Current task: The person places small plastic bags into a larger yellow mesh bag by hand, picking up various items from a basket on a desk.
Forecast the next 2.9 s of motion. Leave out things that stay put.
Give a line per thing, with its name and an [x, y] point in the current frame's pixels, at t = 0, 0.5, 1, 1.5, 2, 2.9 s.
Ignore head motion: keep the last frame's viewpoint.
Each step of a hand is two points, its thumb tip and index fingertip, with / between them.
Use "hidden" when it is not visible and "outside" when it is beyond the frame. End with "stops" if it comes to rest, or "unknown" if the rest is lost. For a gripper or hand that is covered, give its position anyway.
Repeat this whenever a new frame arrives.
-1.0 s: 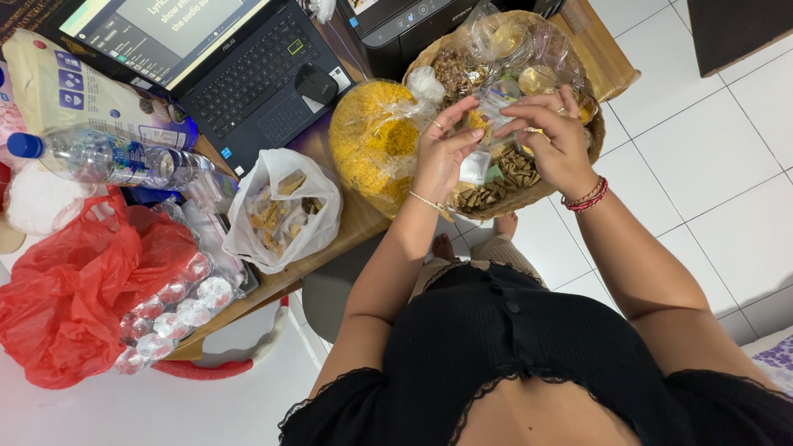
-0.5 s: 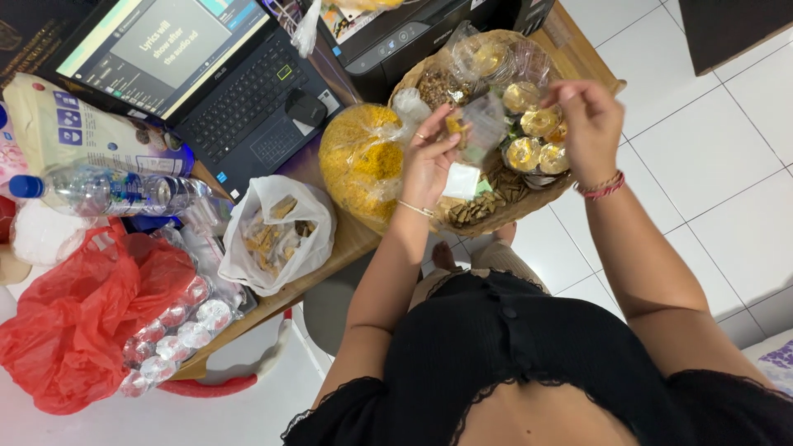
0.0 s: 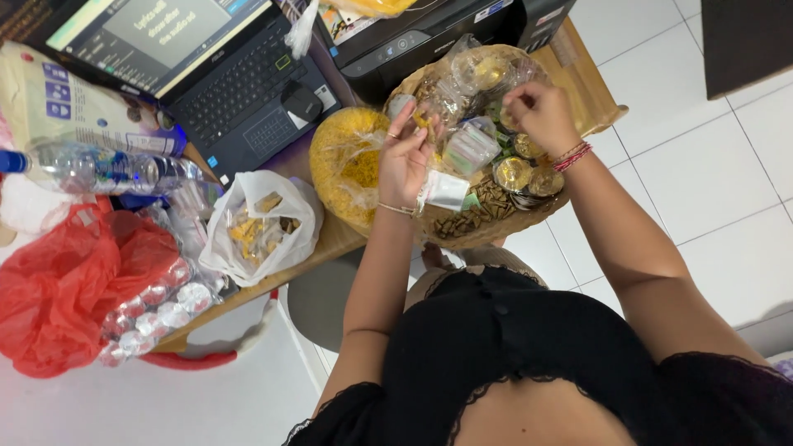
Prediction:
small yellow dried piece: [421, 121] [371, 131] [345, 153] [338, 159] [338, 159] [354, 158]
crinkled clear plastic bag: hidden [412, 164] [399, 169] [405, 162] [403, 159] [383, 171]
left hand: [424, 134]/[413, 102] [375, 144]/[360, 120] [347, 164]/[330, 138] [341, 169]/[329, 143] [341, 169]/[328, 143] [365, 168]/[346, 137]
right hand: [510, 96]/[505, 107] [434, 134]/[428, 132] [411, 154]/[419, 153] [430, 160]/[432, 152] [428, 142]/[419, 133] [365, 149]/[373, 118]

